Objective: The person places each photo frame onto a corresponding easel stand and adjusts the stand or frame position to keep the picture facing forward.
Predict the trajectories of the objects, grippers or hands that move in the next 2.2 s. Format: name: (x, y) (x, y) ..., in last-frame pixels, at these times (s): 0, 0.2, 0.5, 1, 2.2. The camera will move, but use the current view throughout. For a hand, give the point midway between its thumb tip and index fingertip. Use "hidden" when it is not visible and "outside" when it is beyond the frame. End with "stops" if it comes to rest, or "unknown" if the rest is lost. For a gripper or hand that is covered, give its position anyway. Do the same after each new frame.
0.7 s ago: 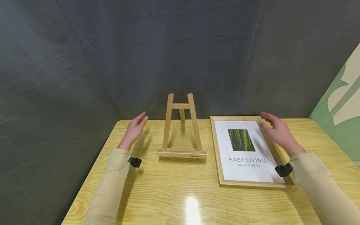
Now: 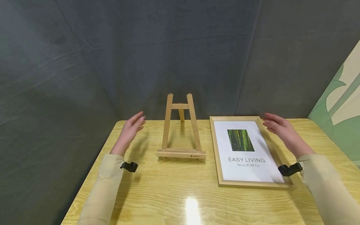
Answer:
left hand: (147, 114) (147, 113) (150, 110) (158, 108) (198, 117)
right hand: (269, 117) (270, 117) (271, 118) (275, 119) (277, 125)

